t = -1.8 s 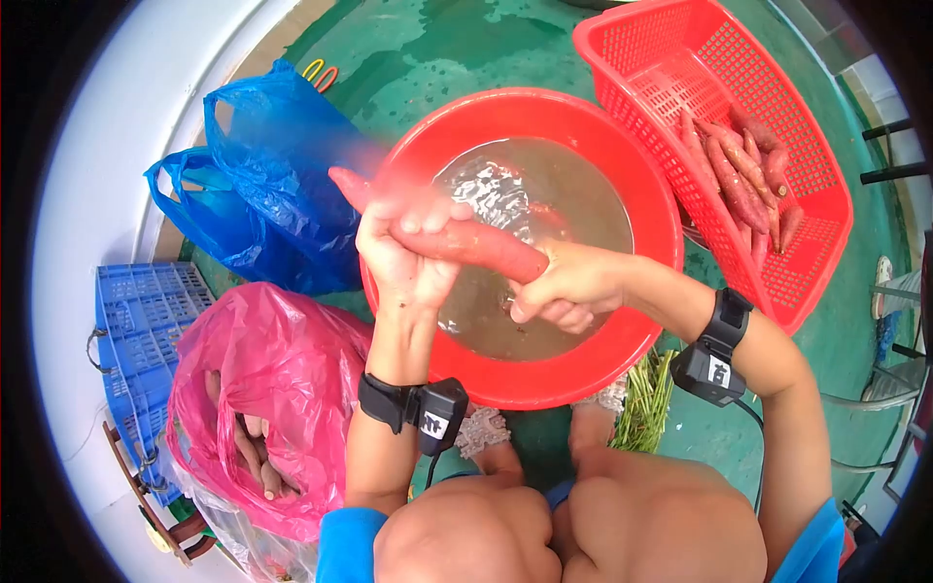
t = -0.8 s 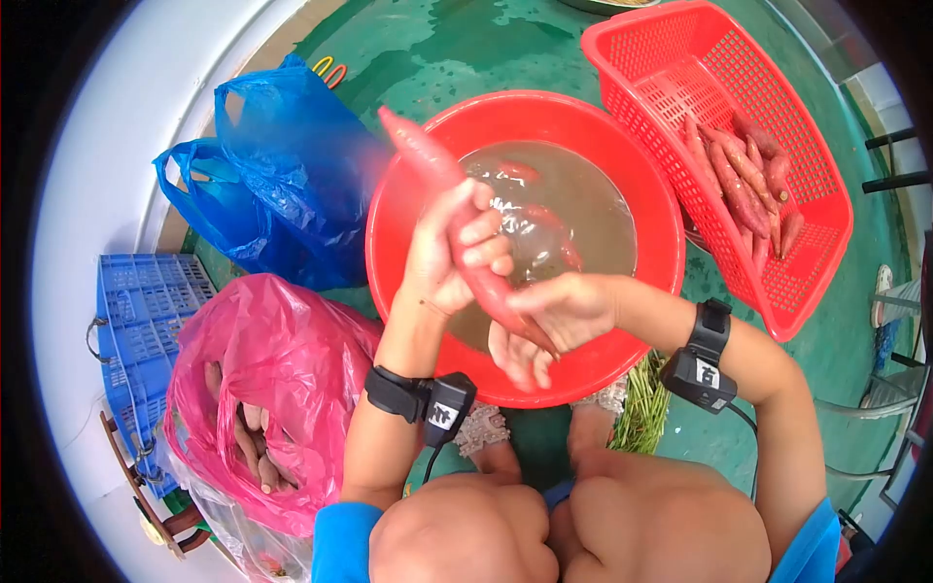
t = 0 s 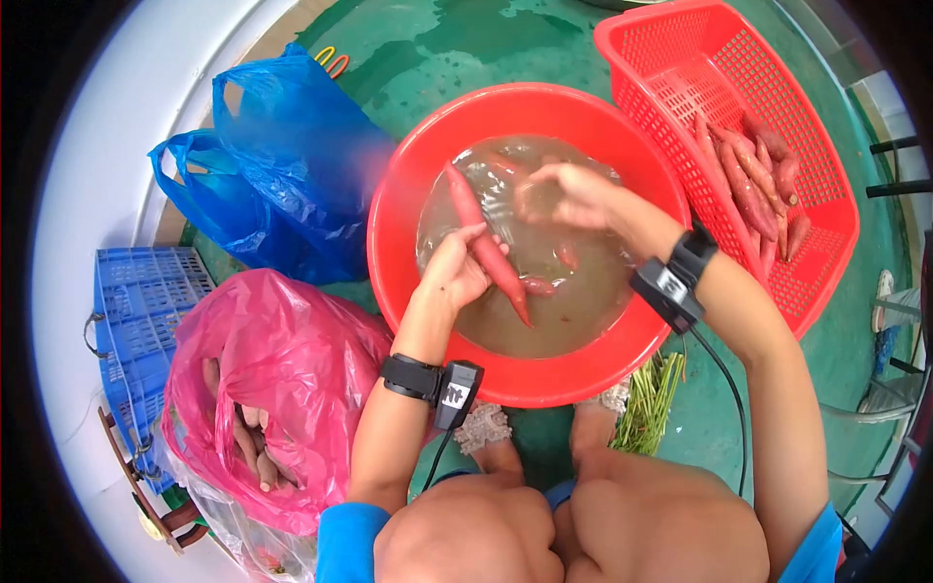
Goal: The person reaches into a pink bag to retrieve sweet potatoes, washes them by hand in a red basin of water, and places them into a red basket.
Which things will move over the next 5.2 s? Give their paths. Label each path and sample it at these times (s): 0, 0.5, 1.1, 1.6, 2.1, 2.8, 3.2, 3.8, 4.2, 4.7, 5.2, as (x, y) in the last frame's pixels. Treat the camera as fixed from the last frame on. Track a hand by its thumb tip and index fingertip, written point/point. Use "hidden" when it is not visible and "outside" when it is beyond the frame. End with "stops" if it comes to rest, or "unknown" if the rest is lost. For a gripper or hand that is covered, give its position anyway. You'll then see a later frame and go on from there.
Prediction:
long red sweet potato: (485, 248) (494, 247) (518, 232) (518, 226) (523, 232) (540, 231) (514, 241) (493, 277) (497, 269) (500, 269) (489, 249)
left hand: (481, 223)/(490, 224) (488, 229)/(495, 236) (533, 240)/(507, 221) (543, 257)/(528, 241) (541, 247)/(509, 217) (551, 251)/(528, 214) (538, 263)/(515, 235) (507, 261)/(487, 248) (508, 253)/(489, 256) (512, 260)/(494, 260) (499, 242)/(480, 239)
right hand: (533, 181)/(517, 193) (586, 180)/(592, 181) (497, 204)/(507, 186) (500, 214)/(516, 171) (541, 144)/(523, 178) (567, 131)/(563, 177) (529, 135)/(516, 186) (487, 212)/(483, 231) (563, 169)/(565, 174) (565, 173)/(572, 172) (511, 244)/(508, 253)

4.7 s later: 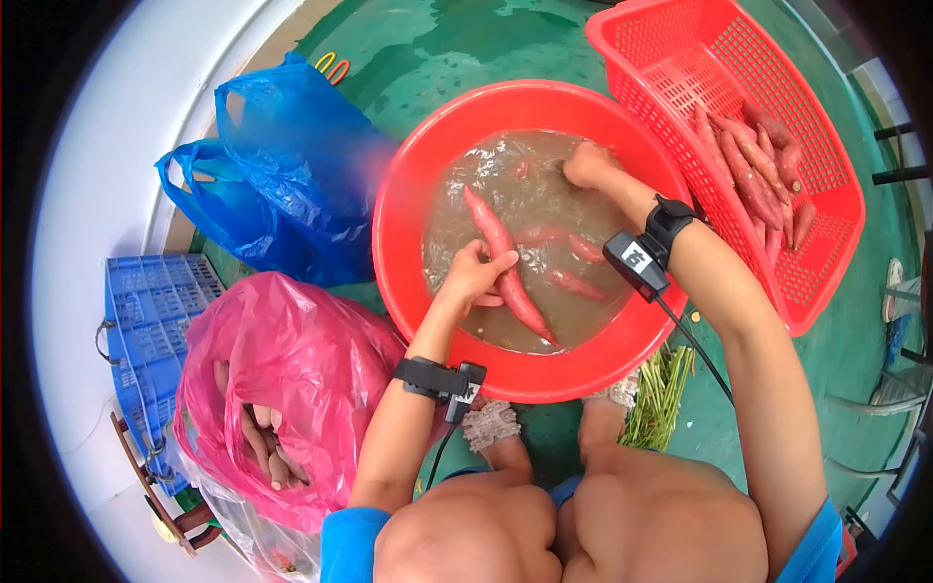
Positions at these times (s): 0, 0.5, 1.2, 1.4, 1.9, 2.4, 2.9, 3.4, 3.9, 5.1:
long red sweet potato: (504, 265) (492, 246) (488, 238) (487, 230) (493, 223) (486, 222) (508, 211) (511, 210) (512, 210) (489, 221)
left hand: (515, 256)/(498, 257) (502, 239)/(484, 236) (480, 213)/(461, 219) (476, 203)/(463, 213) (463, 194)/(473, 187) (441, 176)/(461, 189) (486, 204)/(483, 185) (439, 186)/(472, 185) (483, 197)/(486, 193) (429, 185)/(451, 188)
right hand: (567, 169)/(574, 167) (513, 240)/(510, 249) (505, 242)/(506, 247) (522, 270)/(529, 233) (558, 269)/(567, 271) (527, 247)/(542, 214) (544, 250)/(555, 266) (564, 196)/(543, 260) (557, 199)/(537, 262) (552, 188)/(541, 191)

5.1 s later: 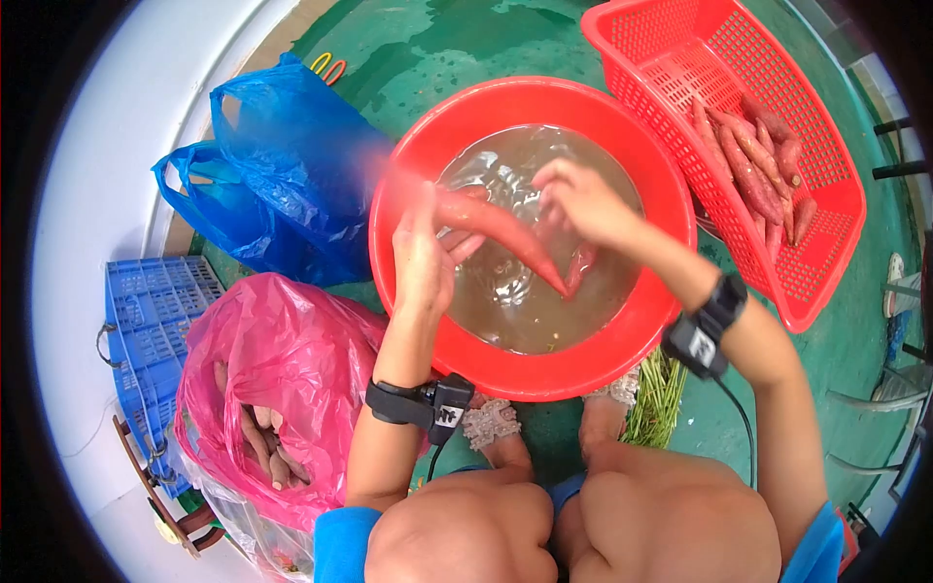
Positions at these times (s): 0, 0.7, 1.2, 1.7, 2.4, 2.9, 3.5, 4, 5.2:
long red sweet potato: (485, 219) (506, 244) (496, 238) (459, 227) (444, 189) (464, 206) (490, 174) (500, 203) (499, 199)
left hand: (424, 183)/(447, 186) (476, 215)/(484, 223) (485, 215)/(486, 220) (447, 206)/(444, 210) (385, 179)/(401, 162) (375, 171)/(390, 180) (393, 125)/(402, 137) (403, 119)/(428, 130) (386, 134)/(411, 147)
right hand: (548, 184)/(538, 188) (491, 216)/(488, 227) (466, 172)/(461, 183) (517, 183)/(523, 184) (539, 253)/(554, 234) (519, 249)/(553, 239) (567, 236)/(596, 229) (582, 262)/(584, 295) (613, 228)/(600, 246)

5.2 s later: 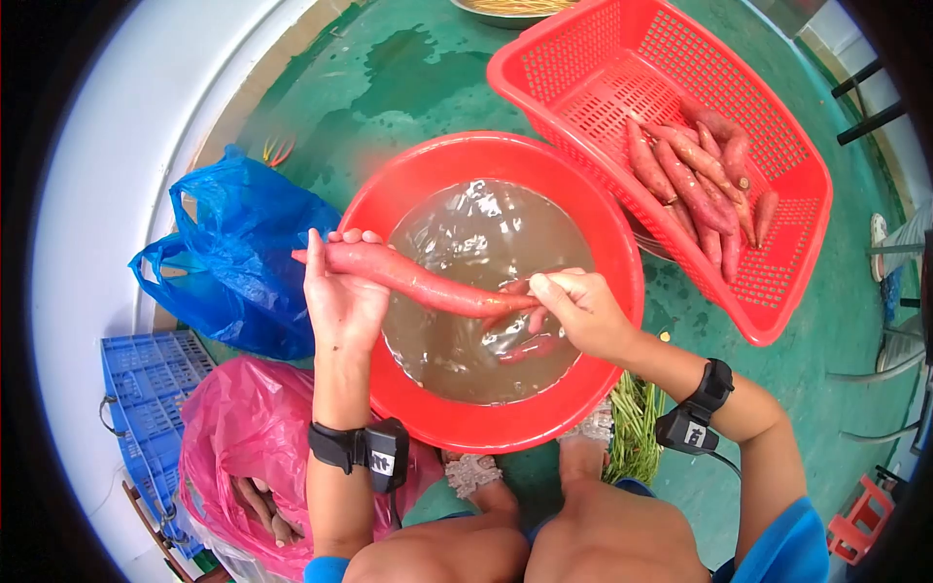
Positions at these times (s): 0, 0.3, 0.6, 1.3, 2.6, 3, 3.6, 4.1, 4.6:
long red sweet potato: (415, 280) (415, 277) (407, 272) (412, 274) (438, 261) (440, 262) (462, 270) (499, 264) (509, 269)
left hand: (310, 231)/(333, 241) (310, 233)/(336, 240) (302, 230)/(330, 236) (316, 232)/(342, 238) (449, 262)/(410, 223) (450, 264)/(415, 227) (431, 240)/(433, 229) (398, 212)/(414, 222) (392, 215)/(399, 277)
right hand: (531, 288)/(525, 305) (500, 309)/(497, 304) (504, 300)/(493, 301) (495, 299)/(489, 306) (508, 299)/(528, 322) (511, 301)/(530, 323) (506, 329)/(521, 300) (559, 323)/(581, 295) (570, 318)/(589, 285)

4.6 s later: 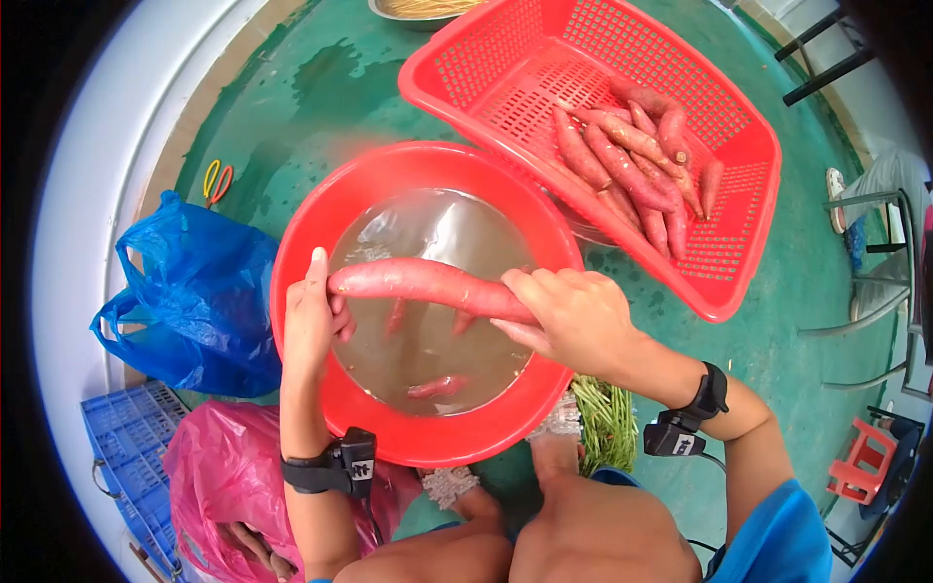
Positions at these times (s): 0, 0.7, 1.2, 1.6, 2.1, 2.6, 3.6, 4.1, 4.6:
long red sweet potato: (437, 283) (655, 164) (655, 176) stops
short reddish-brown sweet potato: hidden hidden (394, 300) (406, 327) (408, 337) (410, 330) (405, 307) (418, 310) (400, 319)
left hand: (315, 246)/(331, 307) (416, 312)/(399, 282) (374, 249)/(398, 270) (355, 251)/(440, 273) (364, 261)/(440, 281) (398, 300)/(406, 304) (372, 288)/(390, 313) (435, 322)/(410, 289) (426, 343)/(424, 337)
right hand: (506, 324)/(521, 288) (671, 205)/(692, 190) (483, 326)/(491, 291) (410, 362)/(398, 286) (398, 294)/(405, 304) (431, 258)/(441, 259) (405, 269)/(421, 297) (418, 281)/(432, 310) (379, 307)/(407, 301)

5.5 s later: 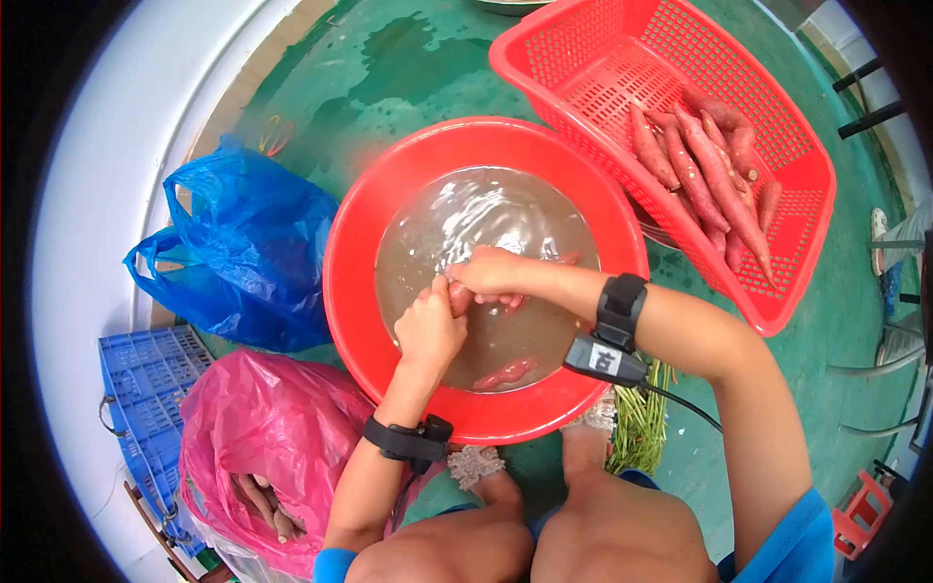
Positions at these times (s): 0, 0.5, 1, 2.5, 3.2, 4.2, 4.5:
short reddish-brown sweet potato: (458, 297) (455, 302) (452, 267) (457, 278) (452, 292) (464, 309) (467, 289)
left hand: (466, 312)/(442, 288) (470, 318)/(441, 298) (478, 293)/(455, 262) (491, 292)/(463, 255) (478, 293)/(458, 259) (462, 290)/(468, 295) (456, 272)/(476, 277)
right hand: (452, 264)/(480, 293) (469, 255)/(465, 265) (454, 291)/(453, 227) (445, 225)/(452, 255) (436, 243)/(451, 268) (452, 261)/(453, 271) (471, 307)/(470, 272)

